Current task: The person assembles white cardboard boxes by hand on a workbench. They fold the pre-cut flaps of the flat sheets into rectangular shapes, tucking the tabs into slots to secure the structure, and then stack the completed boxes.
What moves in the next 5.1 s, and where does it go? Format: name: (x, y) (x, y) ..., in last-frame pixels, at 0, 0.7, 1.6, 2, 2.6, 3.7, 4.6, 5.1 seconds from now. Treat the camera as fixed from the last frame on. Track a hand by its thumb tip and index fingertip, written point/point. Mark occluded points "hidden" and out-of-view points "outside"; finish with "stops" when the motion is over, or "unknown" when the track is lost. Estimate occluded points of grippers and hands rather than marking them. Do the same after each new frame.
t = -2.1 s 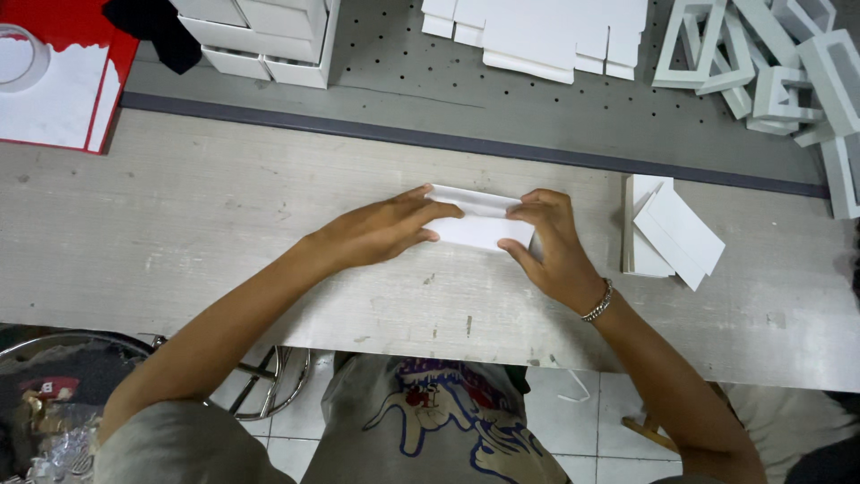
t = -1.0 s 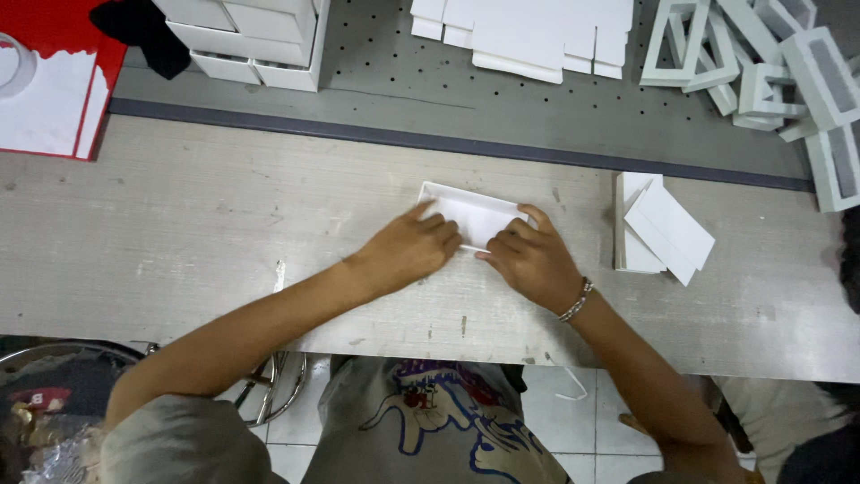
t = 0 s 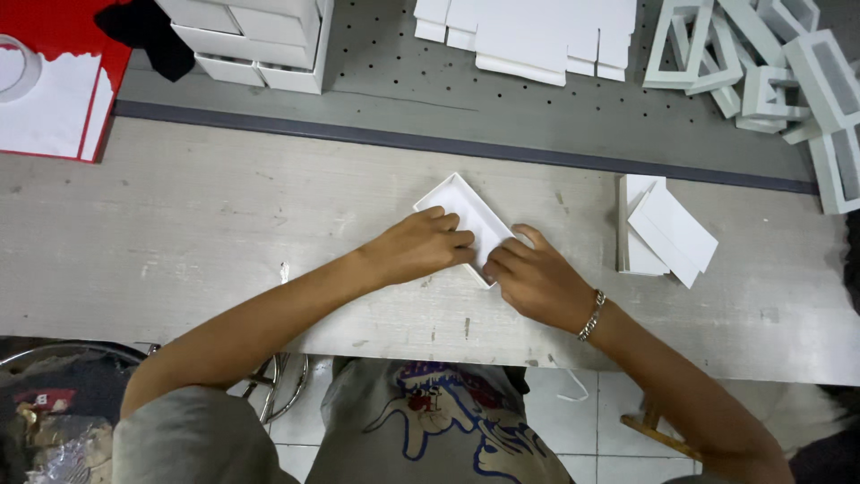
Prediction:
white cardboard box tray: (469, 229) (472, 223) (488, 234) (485, 234) (475, 227) (470, 230) (471, 226) (467, 259)
left hand: (456, 249)/(459, 256) (460, 248)/(463, 251) (440, 253)/(437, 257) (448, 258)/(455, 263) (430, 276)/(442, 271) (456, 309)/(451, 273) (456, 301)/(451, 275) (451, 287)/(449, 211)
right hand: (503, 278)/(493, 276) (493, 287)/(497, 276) (453, 274)/(457, 267) (461, 276)/(474, 275) (464, 280)/(471, 272) (462, 281)/(468, 272) (461, 278)/(468, 271) (486, 272)/(509, 211)

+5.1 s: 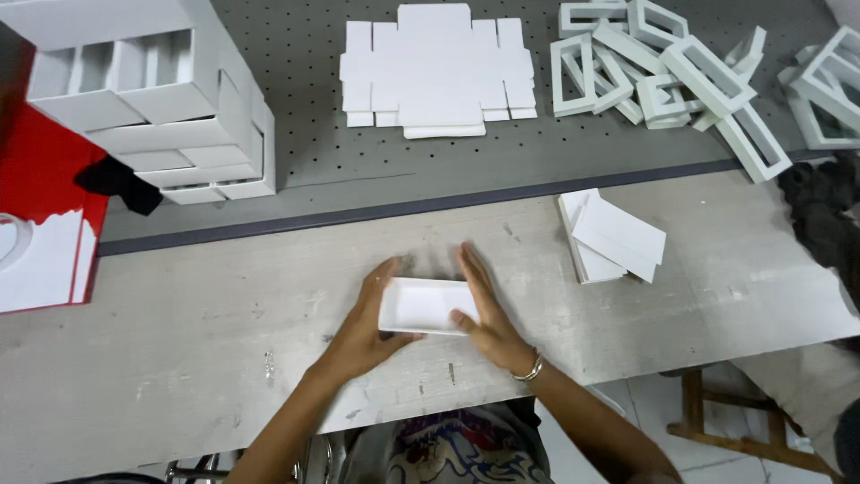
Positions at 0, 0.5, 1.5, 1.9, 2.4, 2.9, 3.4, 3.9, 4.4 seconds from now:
white cardboard box tray: (427, 305) (442, 309) (435, 309) (439, 308) (442, 309) stops
white rectangular card insert: (619, 237) (619, 237) (620, 234) (629, 230) (626, 228) (492, 290) (454, 305) stops
left hand: (420, 334)/(400, 266) (415, 342)/(405, 273) (414, 347)/(402, 277) (417, 343)/(407, 279) (421, 345)/(408, 280) (422, 349)/(401, 274) (420, 351)/(401, 279) (425, 349)/(416, 282) (429, 312)/(440, 316)
right hand: (444, 313)/(456, 252) (499, 308)/(494, 270) (637, 238)/(642, 228) (647, 243)/(661, 234) (641, 242)/(644, 231) (537, 267)/(546, 288) (484, 278)/(506, 300) (471, 283)/(493, 300) (483, 296)/(501, 258)

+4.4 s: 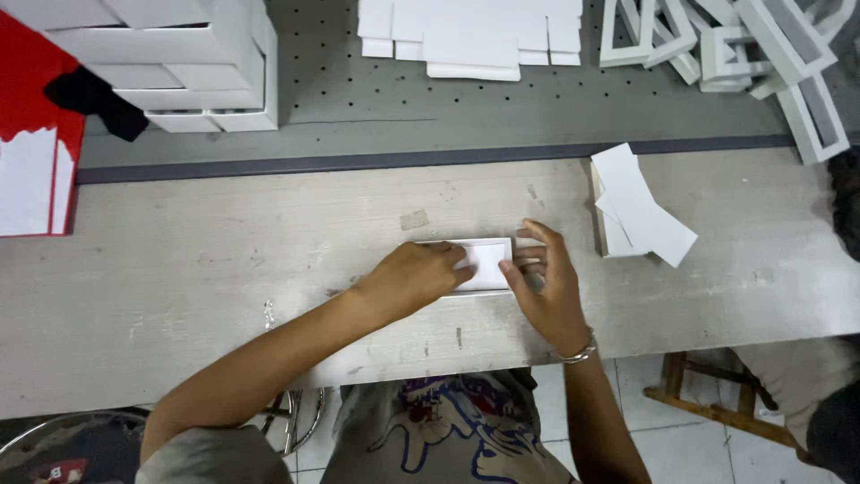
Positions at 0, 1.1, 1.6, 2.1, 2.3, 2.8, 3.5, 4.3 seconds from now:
white cardboard box tray: (462, 266) (449, 268) (435, 258) (450, 257) (456, 259) (433, 256) (445, 261) (456, 274)
white rectangular card insert: (470, 266) (448, 268) (435, 258) (450, 258) (458, 256) (435, 258) (447, 264) (456, 276)
white rectangular foam frame: (786, 36) (786, 36) (786, 36) (786, 36) (786, 36) (789, 31) (797, 31) (463, 227)
left hand: (444, 274)/(456, 279) (406, 280)/(419, 243) (412, 285)/(402, 207) (427, 291)/(404, 229) (429, 293)/(411, 223) (417, 283)/(391, 244) (420, 294)/(406, 218) (432, 262)/(408, 195)
right hand: (505, 263)/(529, 223) (482, 342)/(481, 308) (408, 332)/(400, 262) (428, 297)/(427, 252) (487, 270)/(482, 244) (755, 96)/(795, 70) (796, 70)/(816, 65) (505, 272)/(505, 250)

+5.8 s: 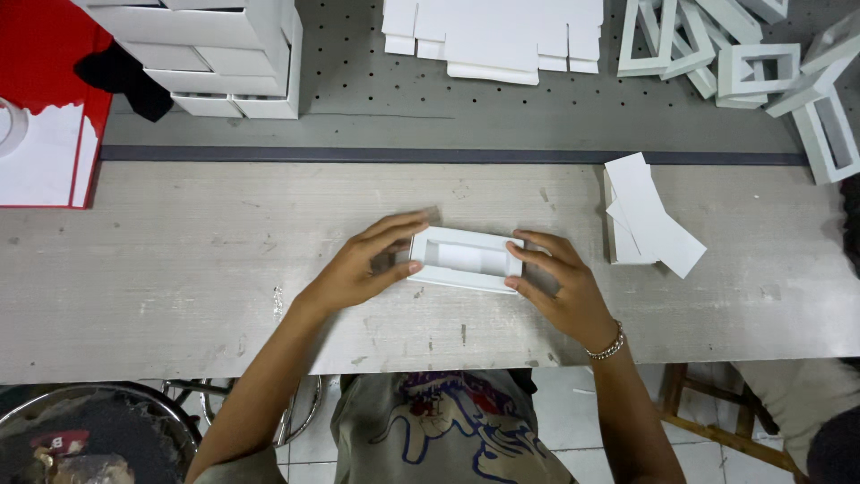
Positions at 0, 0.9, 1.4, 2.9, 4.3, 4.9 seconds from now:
white cardboard box tray: (465, 265) (468, 258) (469, 258) (455, 230) outside outside
white rectangular card insert: (465, 258) (468, 258) (468, 257) (452, 235) hidden hidden
white rectangular foam frame: (466, 257) (468, 257) (469, 257) (457, 231) outside outside
stack of finished white boxes: (208, 54) (208, 54) (208, 54) (208, 54) (208, 54) outside
left hand: (422, 267)/(432, 225) (414, 267)/(431, 247) (416, 256)/(429, 246) (425, 257)/(429, 237) (154, 134)/(147, 127) (191, 57)/(163, 69)
right hand: (507, 280)/(508, 246) (504, 280)/(501, 254) (502, 278)/(502, 257) (476, 278)/(484, 250) (498, 241)/(505, 209) (490, 247)/(496, 210)

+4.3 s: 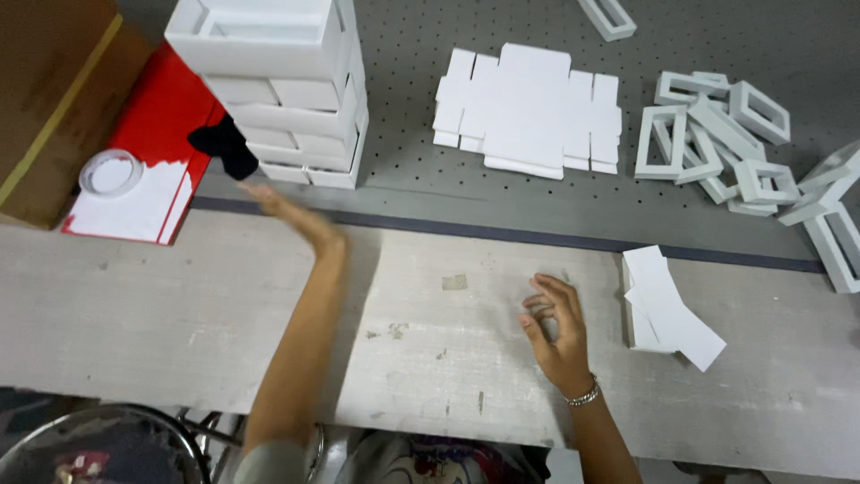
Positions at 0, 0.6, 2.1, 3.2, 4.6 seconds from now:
white cardboard box tray: (255, 34) (255, 34) outside hidden hidden
white rectangular foam frame: (258, 27) (258, 27) outside hidden hidden
stack of finished white boxes: (282, 97) (291, 68) outside (337, 43) (337, 43)
flat die-cut white cardboard sheet: (528, 108) (528, 108) (528, 108) (566, 74) (465, 299)
left hand: (253, 194)/(243, 187) (287, 138)/(261, 144) (302, 64)/(278, 77) (435, 279)/(424, 230) (438, 316)/(422, 252)
right hand: (524, 312)/(532, 283) (516, 317)/(523, 284) (532, 318)/(525, 302) (610, 164)/(607, 164) (502, 322)/(526, 276)

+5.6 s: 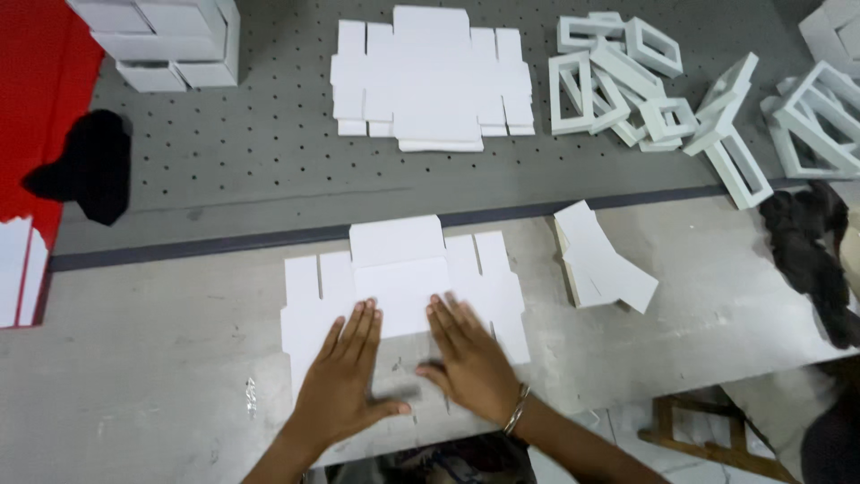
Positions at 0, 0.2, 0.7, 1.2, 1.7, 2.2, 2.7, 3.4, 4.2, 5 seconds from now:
flat die-cut white cardboard sheet: (403, 304) (403, 301) (405, 299) (403, 305) (403, 306) (403, 308) (398, 306) (403, 301) (400, 307) (405, 336)
left hand: (416, 411)/(381, 314) (411, 411)/(377, 308) (378, 333)/(376, 319) (376, 389)/(392, 377) (376, 378)/(390, 357) (401, 414)/(401, 361) (390, 404)/(396, 356) (384, 333)/(395, 311) (422, 362)/(405, 275) (418, 379)/(427, 359)
right hand: (413, 374)/(426, 308) (366, 393)/(373, 319) (455, 315)/(457, 298) (455, 381)/(434, 363) (443, 370)/(426, 357) (427, 404)/(432, 344) (443, 394)/(432, 342) (425, 328)/(421, 321) (378, 372)/(382, 284) (467, 255)/(466, 223)

